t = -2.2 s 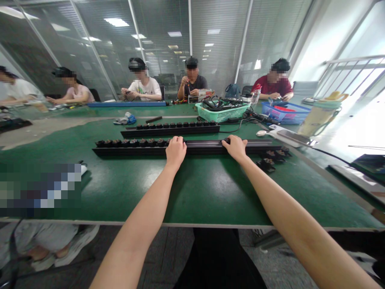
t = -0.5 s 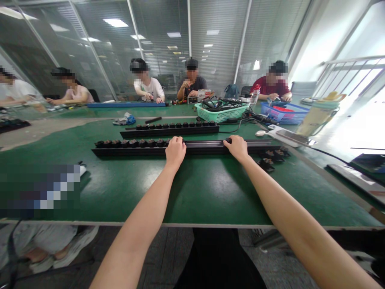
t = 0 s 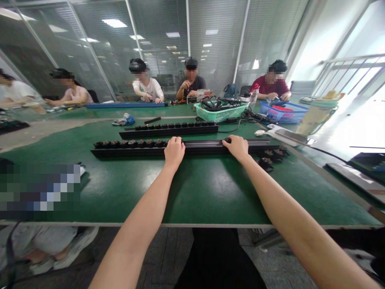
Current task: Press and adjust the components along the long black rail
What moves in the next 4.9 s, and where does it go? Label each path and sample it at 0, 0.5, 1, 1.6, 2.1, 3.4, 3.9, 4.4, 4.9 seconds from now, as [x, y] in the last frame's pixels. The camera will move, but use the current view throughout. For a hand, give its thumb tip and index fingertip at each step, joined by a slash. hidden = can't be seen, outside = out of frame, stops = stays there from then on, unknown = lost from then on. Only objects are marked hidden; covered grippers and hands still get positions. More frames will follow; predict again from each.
right hand: [224, 141]/[227, 142] [226, 141]/[229, 142] [226, 141]/[232, 140] [226, 140]/[231, 142] [227, 140]/[231, 141] [230, 141]/[234, 140] [229, 141]/[234, 141] [229, 141]/[236, 138] [230, 141]/[236, 138]

